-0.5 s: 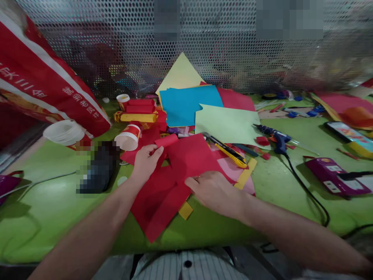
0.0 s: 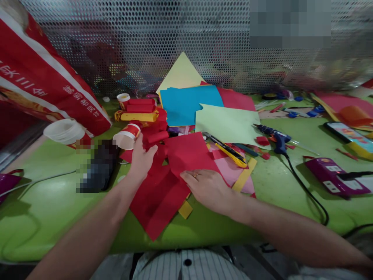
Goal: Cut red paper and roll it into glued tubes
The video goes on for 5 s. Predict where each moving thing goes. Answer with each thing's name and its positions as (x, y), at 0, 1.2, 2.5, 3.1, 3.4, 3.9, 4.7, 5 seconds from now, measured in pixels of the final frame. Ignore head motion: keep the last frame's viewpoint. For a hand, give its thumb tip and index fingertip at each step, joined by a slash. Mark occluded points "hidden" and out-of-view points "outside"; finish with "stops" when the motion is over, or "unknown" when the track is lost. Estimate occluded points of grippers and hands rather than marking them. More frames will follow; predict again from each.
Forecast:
left hand: (156, 145)/(149, 133) (182, 174)/(177, 180) (178, 164)/(169, 145) (192, 182)/(195, 170) (193, 183)/(196, 170) (183, 162)/(172, 138) (181, 157)/(180, 155) (181, 159)/(181, 154)
right hand: (192, 182)/(181, 178) (209, 171)/(211, 175) (204, 155)/(207, 159) (204, 154)/(204, 153) (200, 154)/(197, 146) (203, 151)/(202, 152) (205, 142)/(206, 149) (204, 142)/(209, 147)

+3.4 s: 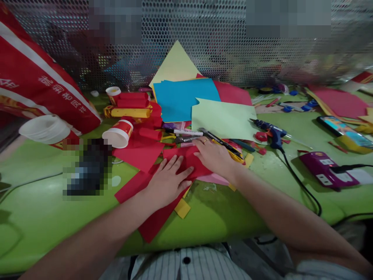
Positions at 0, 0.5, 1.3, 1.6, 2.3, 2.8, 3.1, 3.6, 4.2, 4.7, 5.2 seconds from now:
red paper sheet: (189, 161) (186, 159) (187, 157) (188, 157) (176, 138) (183, 139) (186, 139) (185, 138) (190, 137) (192, 141) (187, 137)
left hand: (190, 181)/(192, 168) (179, 161)/(166, 135) (176, 156)/(175, 153) (177, 157)/(177, 152) (161, 148)/(163, 148) (167, 150)/(168, 147) (175, 157)/(172, 155) (176, 157)/(175, 159) (177, 161)/(175, 160) (187, 163)/(186, 166) (180, 160)/(176, 162)
right hand: (197, 152)/(193, 143) (200, 148)/(199, 149) (201, 139)/(203, 146) (201, 139)/(205, 145) (183, 169)/(182, 167) (181, 160)/(185, 160) (182, 158)/(186, 159) (184, 158)/(186, 159) (186, 156)/(190, 162) (184, 160)/(186, 171) (190, 157)/(189, 163)

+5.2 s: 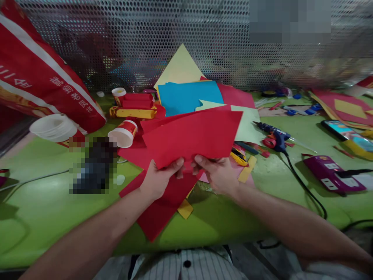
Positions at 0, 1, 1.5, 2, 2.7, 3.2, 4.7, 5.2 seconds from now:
yellow and black utility knife: (238, 156) (238, 156) (238, 156) (238, 156) (238, 156) (238, 156) (238, 156) (233, 148)
red paper sheet: (192, 138) (183, 133) (194, 137) (205, 130) (199, 133) (195, 138) (196, 186) (197, 191)
left hand: (185, 160)/(181, 162) (182, 157)/(180, 161) (189, 165)/(188, 165) (180, 164)/(176, 166) (185, 159)/(177, 163) (188, 166)/(181, 170) (190, 218)/(176, 239) (203, 200)/(209, 193)
right hand: (195, 157)/(194, 163) (196, 165)/(188, 160) (190, 161)/(195, 169) (199, 154)/(202, 157) (192, 162)/(195, 166) (189, 166)/(194, 168) (216, 188)/(217, 176) (232, 155)/(233, 148)

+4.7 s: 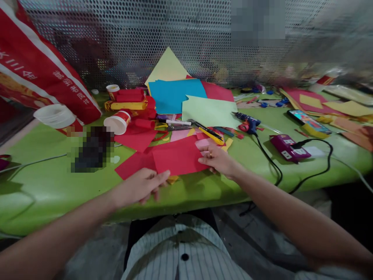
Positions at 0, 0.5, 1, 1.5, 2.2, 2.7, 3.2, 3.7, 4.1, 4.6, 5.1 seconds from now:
yellow and black utility knife: (209, 133) (210, 130) (225, 128) (229, 163) (228, 165) (223, 166) (218, 168) (215, 171) (214, 171) (213, 173) (212, 174)
red paper sheet: (178, 157) (181, 166) (176, 168) stops
left hand: (171, 175)/(161, 193) (186, 171)/(192, 168) (178, 172)/(185, 168) (185, 174)/(185, 166) (186, 175)/(189, 169) (188, 178)/(194, 172) (188, 177)/(195, 171) (188, 177)/(195, 171) (187, 175)/(193, 169) stops
right hand: (196, 161)/(198, 152) (210, 136)/(213, 132) (232, 139)/(228, 130) (238, 168)/(229, 161) (236, 170)/(226, 163) (229, 170)/(217, 163) (228, 170)/(215, 164) (227, 173)/(214, 168) (226, 175)/(215, 168) stops

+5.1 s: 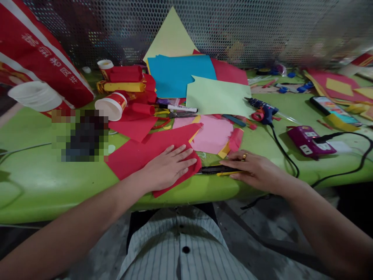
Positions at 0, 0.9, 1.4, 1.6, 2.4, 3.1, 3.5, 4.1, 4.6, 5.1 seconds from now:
yellow and black utility knife: (217, 170) (208, 173) (203, 176) (204, 179) (197, 178) (198, 178) (198, 173) (201, 163) (200, 165) (200, 168)
red paper sheet: (174, 163) (175, 163) (175, 163) (175, 163) (177, 160) (175, 160) (176, 158) (176, 154) hidden hidden
right hand: (230, 171)/(217, 164) (221, 174)/(209, 167) (218, 175)/(204, 169) (218, 177)/(203, 171) (211, 179)/(199, 170) (213, 177)/(200, 171) (210, 173)/(201, 167) (211, 163)/(200, 159) (211, 164)/(200, 160) (211, 166)/(200, 163)

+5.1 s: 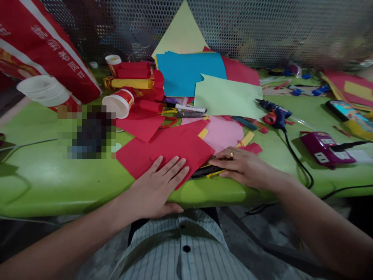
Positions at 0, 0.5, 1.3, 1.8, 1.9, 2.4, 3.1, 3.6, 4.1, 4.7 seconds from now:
yellow and black utility knife: (208, 171) (207, 174) (209, 177) (219, 124) (219, 124) (247, 121) stops
red paper sheet: hidden hidden (183, 156) (183, 159) (182, 157) (173, 137) (156, 90) (182, 116) (186, 110) (164, 88)
right hand: (220, 170)/(208, 166) (217, 173)/(206, 169) (222, 174)/(209, 168) (221, 129)/(219, 118) (217, 130)/(212, 121) (194, 149)/(192, 130) (202, 99)/(203, 91) (201, 126)/(191, 121) (201, 107)/(201, 112) (200, 97)/(199, 99)

